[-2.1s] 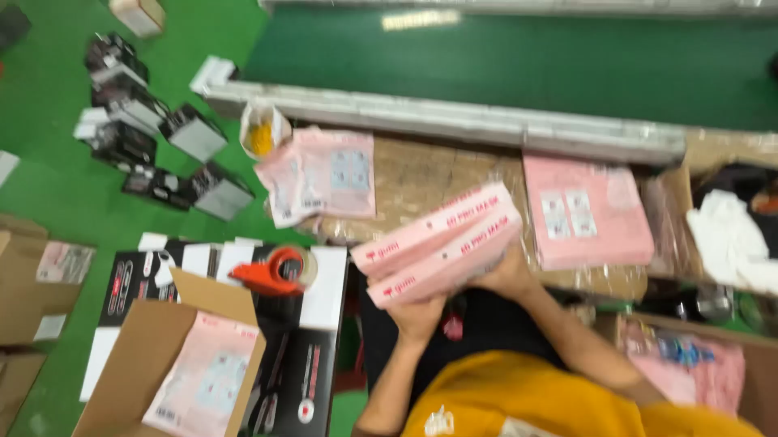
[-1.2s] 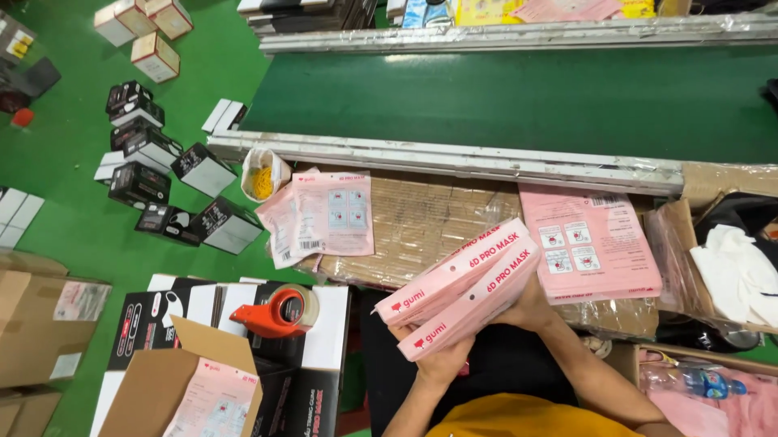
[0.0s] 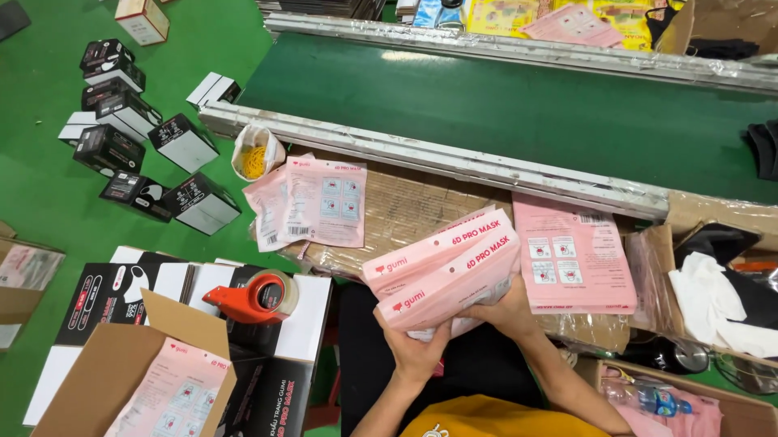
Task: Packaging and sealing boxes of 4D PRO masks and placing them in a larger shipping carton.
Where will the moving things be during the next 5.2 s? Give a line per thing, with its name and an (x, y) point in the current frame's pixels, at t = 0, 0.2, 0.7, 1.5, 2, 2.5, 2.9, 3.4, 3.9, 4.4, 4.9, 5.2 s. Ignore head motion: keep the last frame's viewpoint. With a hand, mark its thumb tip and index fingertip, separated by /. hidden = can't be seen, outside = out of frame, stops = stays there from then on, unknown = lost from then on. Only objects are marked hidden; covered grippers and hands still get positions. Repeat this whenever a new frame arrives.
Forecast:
thick bunch of pink mask pouches: (444, 272) (447, 275) (452, 270) (521, 293) (503, 282) (536, 304) (554, 279) (561, 273) (563, 302) (535, 288) (144, 392) (158, 427)
black and white mask box: (146, 376) (146, 376) (146, 376) (146, 376) (146, 376) (146, 376) (146, 376) (146, 376) (146, 376) (146, 376) outside (138, 386)
left hand: (450, 319)/(400, 299) (450, 320)/(404, 301) (451, 314)/(402, 290) (391, 370)/(387, 361) (383, 403)/(379, 407) (504, 389)/(504, 368) (524, 351)/(541, 330) (528, 381)/(533, 368) (499, 355)/(503, 342) (324, 383)/(308, 376) outside outside
right hand: (457, 314)/(467, 265) (460, 314)/(469, 263) (468, 307)/(480, 262) (525, 381)/(521, 343) (528, 337)/(522, 303) (553, 368)/(544, 336) (568, 383)/(556, 352) (580, 364)/(566, 339) (563, 332)/(549, 317) (563, 310)/(540, 312) (179, 386)/(172, 382) (178, 409)/(152, 394)

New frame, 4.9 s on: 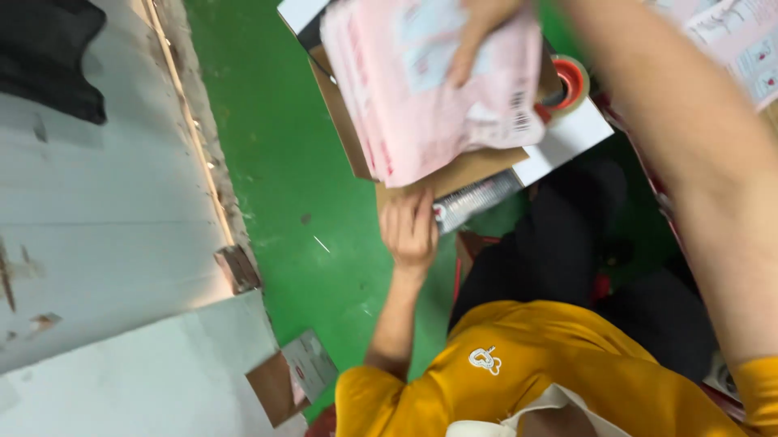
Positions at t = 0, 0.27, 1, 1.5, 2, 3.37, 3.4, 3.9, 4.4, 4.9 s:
thick bunch of pink mask pouches: (432, 79) (393, 116) (506, 73) (506, 73) (506, 73) (506, 73) (506, 73) (506, 73) hidden hidden
thin bunch of pink mask pouches: (729, 42) (729, 42) outside (739, 58) outside (768, 131) (758, 125) outside (457, 121) (479, 123)
black and white mask box: (419, 134) (428, 66) (428, 66) (428, 66) (428, 66) (428, 66) (428, 66) (428, 66) (472, 148) (487, 133)
left hand: (426, 203)/(425, 190) (429, 208)/(426, 208) outside (677, 84)/(698, 19) (740, 157)/(765, 102) outside/(777, 116) (771, 157)/(759, 116) (515, 183)/(495, 134) (507, 218)/(510, 198) (394, 168)/(373, 119)
right hand: (436, 96)/(408, 79) (399, 110)/(373, 72) (748, 22)/outside (763, 92)/outside (777, 158)/outside outside outside (731, 20)/outside (462, 112)/(475, 89) (456, 180)/(425, 138)

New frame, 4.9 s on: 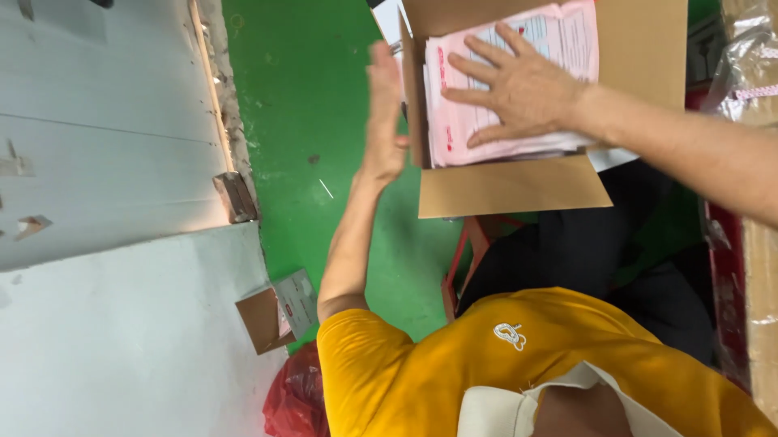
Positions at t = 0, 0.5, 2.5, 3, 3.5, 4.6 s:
thin bunch of pink mask pouches: (511, 83) (519, 54) hidden hidden hidden hidden
black and white mask box: (517, 97) (504, 84) (470, 29) outside (441, 29) (482, 62)
orange tape dispenser: outside outside outside outside outside (698, 26)
left hand: (402, 125)/(386, 56) (499, 116)/(502, 28) unknown
right hand: (469, 146)/(443, 89) (455, 110)/(444, 59) (445, 61)/(429, 29) (470, 36)/outside (460, 52)/outside (733, 29)/(717, 15)

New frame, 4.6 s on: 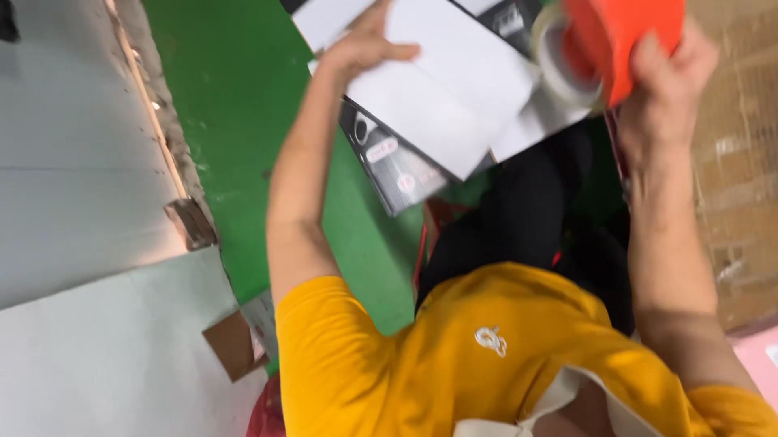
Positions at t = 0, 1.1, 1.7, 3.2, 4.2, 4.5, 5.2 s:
black and white mask box: (432, 85) (447, 87) (446, 64) (437, 61) hidden hidden hidden
orange tape dispenser: (608, 42) (466, 55) (457, 36) (579, 185) (615, 202) (646, 173) (713, 97)
black and white mask box: (407, 158) (407, 158) (407, 158) (407, 158) (407, 158) (407, 158) (405, 75)
left hand: (413, 52)/(404, 5) outside/(421, 1) outside/(390, 6) (348, 12)/(341, 21) unknown
right hand: (637, 44)/(624, 32) (497, 75)/(495, 60) (483, 45)/(485, 42) (597, 215)/(598, 193) (608, 246)/(641, 212) (608, 229)/(661, 192) (718, 166)/(776, 138)

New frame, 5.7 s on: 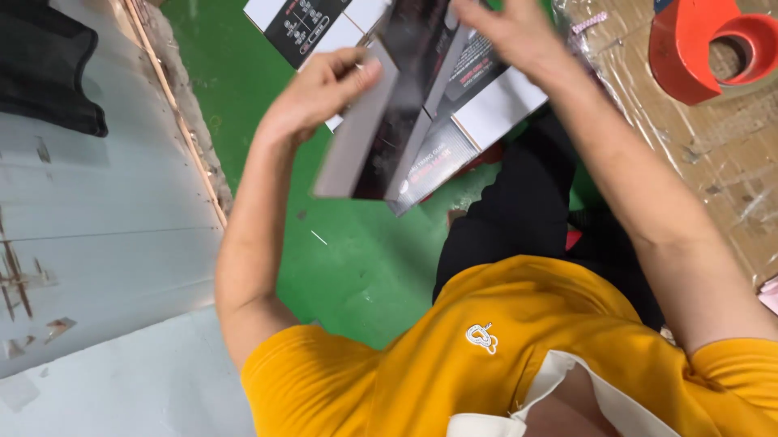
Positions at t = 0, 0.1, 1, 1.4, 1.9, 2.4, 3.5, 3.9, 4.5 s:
orange tape dispenser: (705, 49) (705, 49) (705, 49) (705, 49) (705, 49) (705, 49) (683, 9) (557, 34) (414, 63)
black and white mask box: (395, 97) (410, 99) (383, 77) (370, 90) (389, 69) (383, 87) (402, 81) (434, 82) (471, 102)
left hand: (378, 70)/(383, 63) (371, 58)/(387, 44) outside (283, 109)/(266, 41) (358, 161)/(365, 60) (370, 94)/(299, 43) (336, 69)/(302, 42) (366, 62)/(333, 32) (379, 82)/(382, 72)
right hand: (458, 13)/outside (410, 44)/outside (409, 79)/(433, 3) outside (393, 57)/(357, 29) outside (647, 54)/outside unknown

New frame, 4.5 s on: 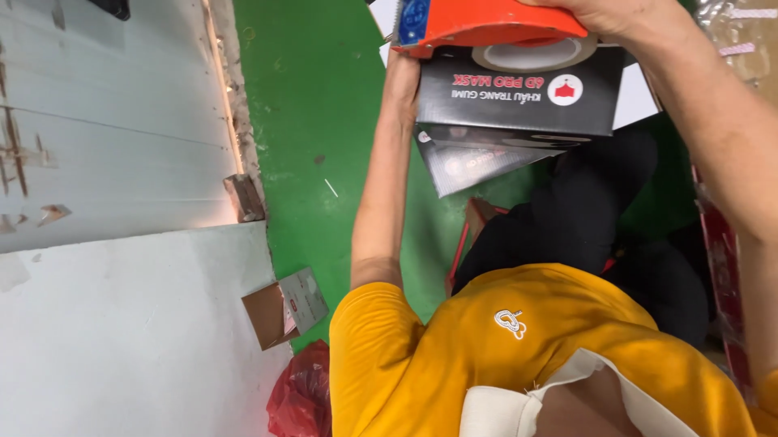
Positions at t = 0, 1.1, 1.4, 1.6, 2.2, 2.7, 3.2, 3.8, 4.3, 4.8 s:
orange tape dispenser: (492, 27) hidden hidden hidden outside outside stops
black and white mask box: (517, 79) (508, 54) (472, 27) (472, 23) outside outside (396, 37) outside outside outside
left hand: (426, 39)/(430, 27) (413, 56)/(404, 34) (389, 35)/(377, 12) (388, 29)/(378, 3) (452, 108)/outside (432, 129)/(417, 20) (434, 109)/(431, 106) (437, 84)/(433, 55) (498, 125)/(483, 81) outside

